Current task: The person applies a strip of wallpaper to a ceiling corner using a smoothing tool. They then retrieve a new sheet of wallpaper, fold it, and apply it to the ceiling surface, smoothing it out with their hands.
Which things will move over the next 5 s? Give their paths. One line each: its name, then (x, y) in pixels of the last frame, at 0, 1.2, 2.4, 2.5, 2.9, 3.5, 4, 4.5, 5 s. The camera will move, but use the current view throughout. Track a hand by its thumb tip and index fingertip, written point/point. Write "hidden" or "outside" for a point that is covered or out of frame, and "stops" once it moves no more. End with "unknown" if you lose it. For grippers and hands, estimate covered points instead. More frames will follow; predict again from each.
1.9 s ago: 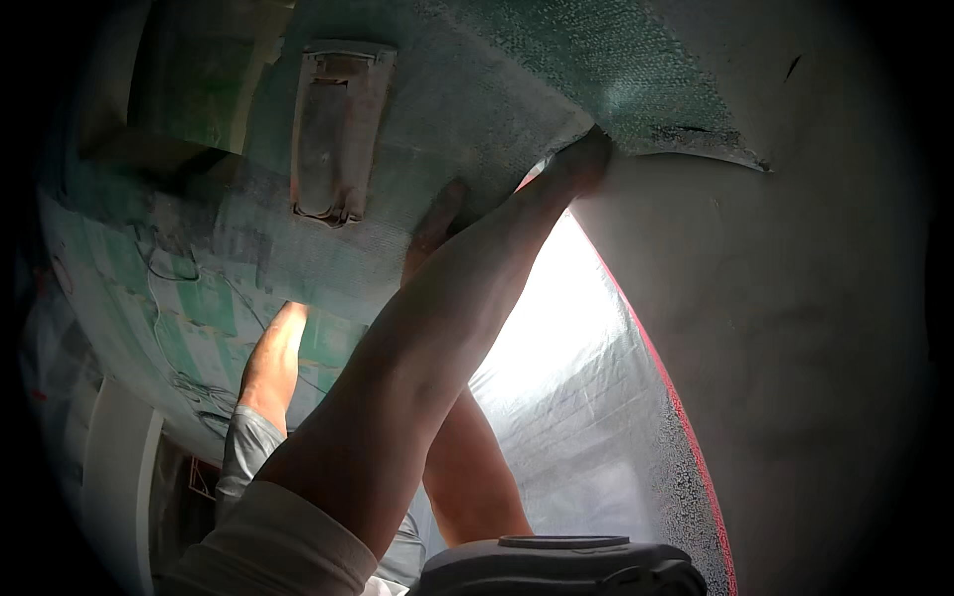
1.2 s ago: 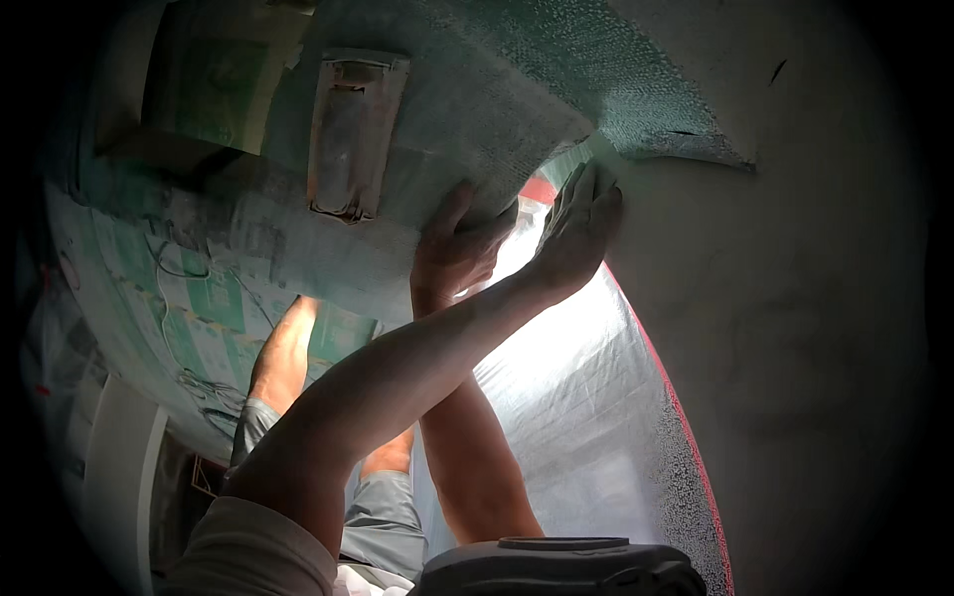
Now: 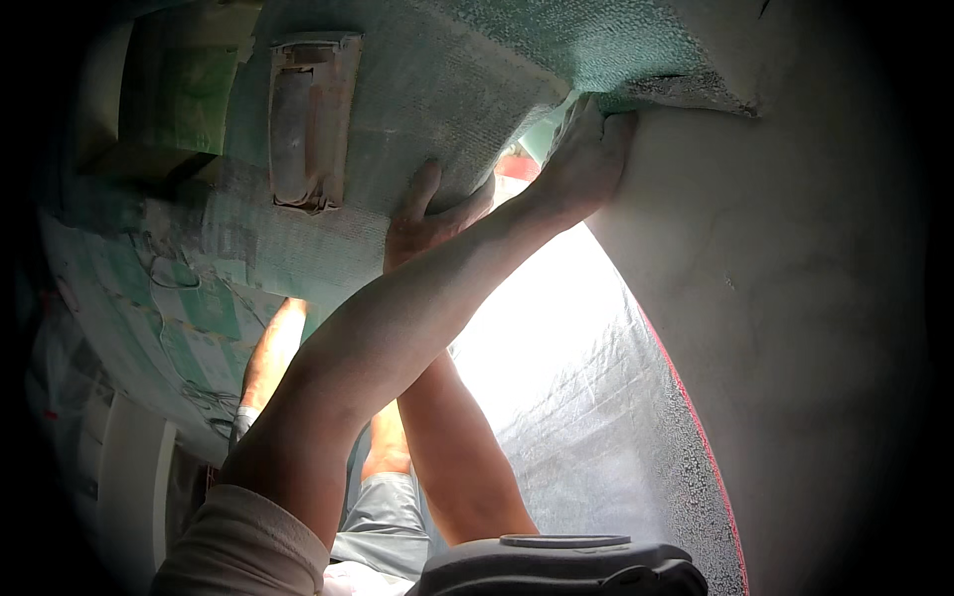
small white sandpaper sheet: (599, 113) hidden hidden hidden hidden (618, 219) (540, 147) (577, 178) (654, 289)
left hand: (623, 122)/(622, 109) (604, 129)/(609, 125) (535, 114)/(521, 105) (604, 145)/(598, 135) (572, 119)/(563, 106) (630, 274)/(599, 201) (550, 142)/(556, 135) (572, 236)/(566, 161) (596, 355)/(636, 264)

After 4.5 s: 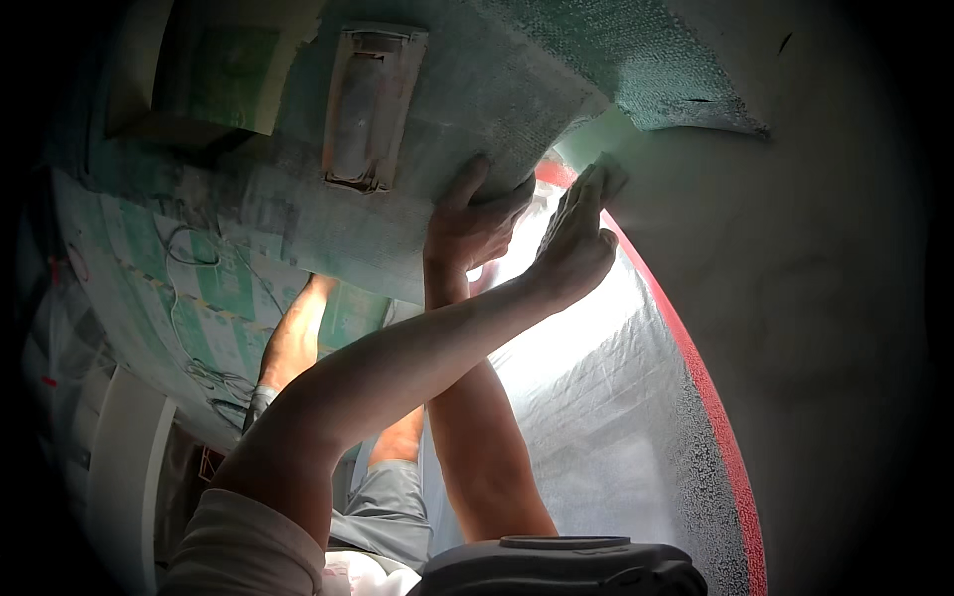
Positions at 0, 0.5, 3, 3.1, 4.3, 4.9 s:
small white sandpaper sheet: (610, 179) (682, 281) (696, 228) (691, 217) (659, 158) (615, 141)
left hand: (603, 234)/(600, 163) (624, 344)/(668, 256) (724, 249)/(729, 172) (717, 221)/(715, 158) (675, 201)/(666, 140) (631, 163)/(613, 131)

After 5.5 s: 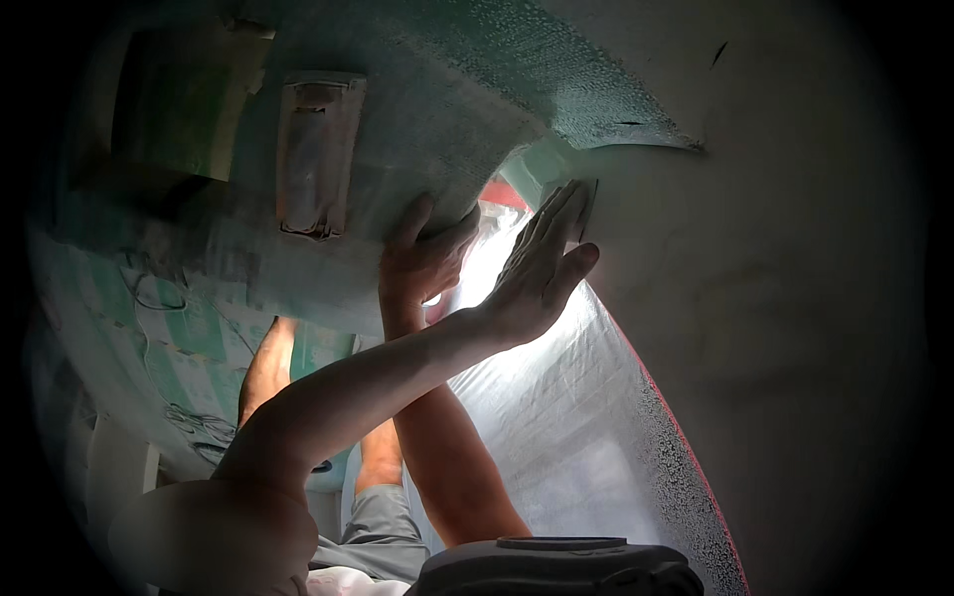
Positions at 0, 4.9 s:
small white sandpaper sheet: (586, 209) (580, 189)
left hand: (594, 231)/(580, 177) (553, 250)/(580, 165)
right hand: (423, 199)/(474, 202) (434, 171)/(484, 180)

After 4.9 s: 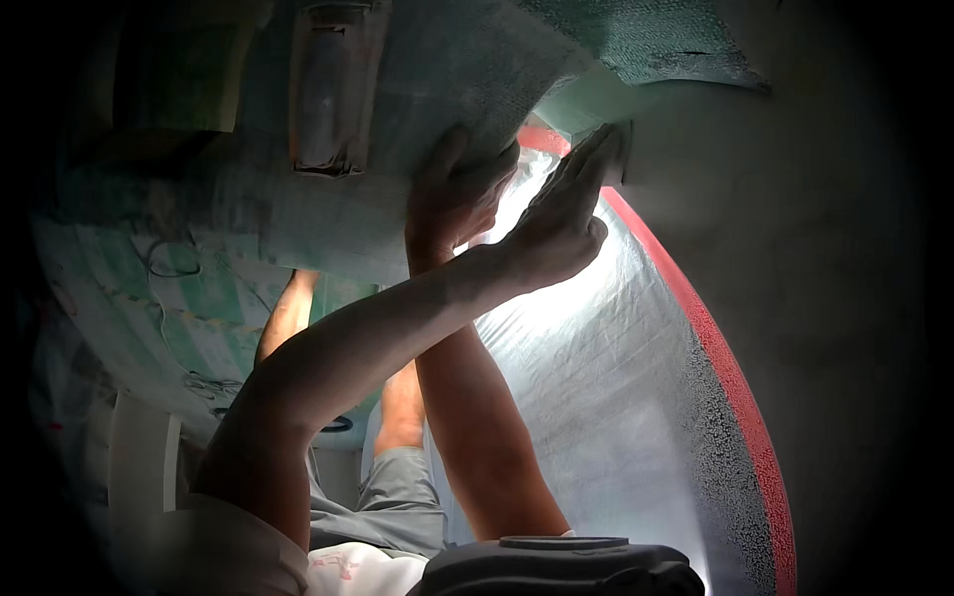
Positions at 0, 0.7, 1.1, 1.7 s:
small white sandpaper sheet: (616, 153) (598, 148) (618, 151) (354, 289)
left hand: (586, 216)/(615, 129) (573, 208)/(587, 124) (587, 207)/(612, 131) (324, 324)/(351, 285)

